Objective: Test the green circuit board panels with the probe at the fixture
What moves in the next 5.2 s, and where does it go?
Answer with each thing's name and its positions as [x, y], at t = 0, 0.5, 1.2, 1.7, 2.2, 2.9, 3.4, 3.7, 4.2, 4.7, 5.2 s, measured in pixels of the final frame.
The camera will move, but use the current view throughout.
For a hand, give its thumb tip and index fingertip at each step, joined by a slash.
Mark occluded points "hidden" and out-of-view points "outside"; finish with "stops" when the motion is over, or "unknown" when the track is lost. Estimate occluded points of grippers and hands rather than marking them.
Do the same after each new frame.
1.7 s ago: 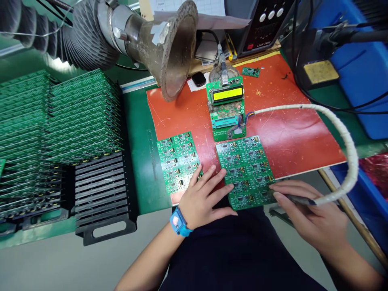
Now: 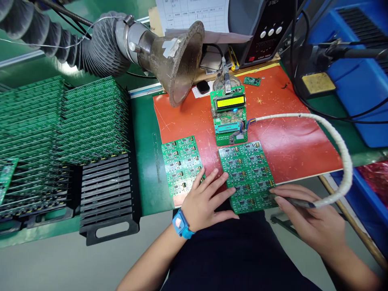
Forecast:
test probe with white-wrapped cable: [299, 203] [300, 202] [299, 203] [299, 202] [299, 202] [287, 205] [270, 205] stops
right hand: [280, 200]/[276, 194] [280, 199]/[276, 194] [280, 199]/[275, 195] [279, 199]/[275, 195] [279, 200]/[275, 196] [266, 202]/[264, 200] [252, 202]/[250, 200] stops

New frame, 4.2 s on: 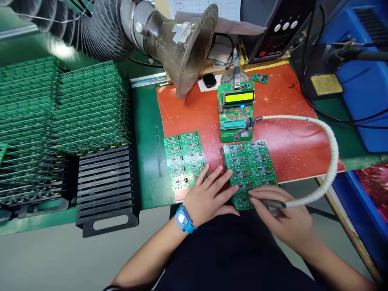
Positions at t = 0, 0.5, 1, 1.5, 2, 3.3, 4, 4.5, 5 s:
test probe with white-wrapped cable: [273, 203] [273, 204] [273, 203] [273, 204] [273, 203] [270, 185] [267, 189] stops
right hand: [256, 198]/[253, 197] [257, 200]/[254, 197] [257, 200]/[254, 197] [257, 200]/[254, 197] [257, 200]/[254, 199] [254, 184]/[249, 182] stops

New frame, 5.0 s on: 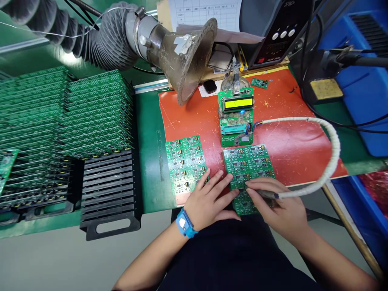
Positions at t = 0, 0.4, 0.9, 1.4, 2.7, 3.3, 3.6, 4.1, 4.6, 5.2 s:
test probe with white-wrapped cable: [268, 194] [268, 194] [268, 193] [268, 193] [264, 175] [260, 173] stops
left hand: [241, 222]/[238, 190] [241, 223]/[238, 191] [242, 223]/[238, 190] [242, 223]/[238, 190] [240, 223]/[237, 190] [232, 206]/[234, 188] [232, 207]/[234, 188] [233, 208]/[234, 188] [230, 207]/[235, 188] [230, 206]/[234, 187]
right hand: [252, 190]/[249, 187] [252, 191]/[249, 187] [251, 191]/[248, 187] [251, 190]/[248, 186] [249, 175]/[246, 172] stops

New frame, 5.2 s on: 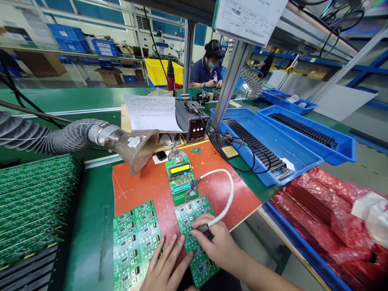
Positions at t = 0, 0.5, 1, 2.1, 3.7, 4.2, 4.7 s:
test probe with white-wrapped cable: [204, 228] [205, 229] [206, 228] [199, 215] [197, 212] [197, 212] [196, 215]
left hand: [192, 282]/[191, 252] outside/[193, 254] outside/[194, 255] outside/[193, 254] unknown
right hand: [195, 231]/[192, 229] [195, 231]/[193, 230] [196, 232]/[194, 230] [190, 217]/[188, 216] stops

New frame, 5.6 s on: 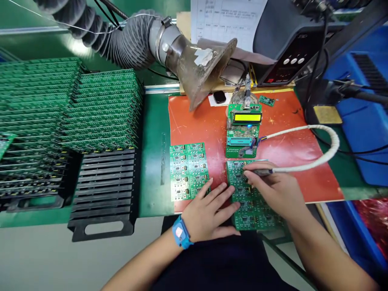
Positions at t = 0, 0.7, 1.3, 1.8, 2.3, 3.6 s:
test probe with white-wrapped cable: [263, 171] [260, 161] stops
left hand: [240, 236]/[239, 204] [240, 236]/[239, 203] [239, 233]/[239, 203] [232, 222]/[238, 202] [230, 221]/[237, 201] [238, 195]/[229, 189]
right hand: [249, 170]/[246, 169] [246, 161]/[243, 157] stops

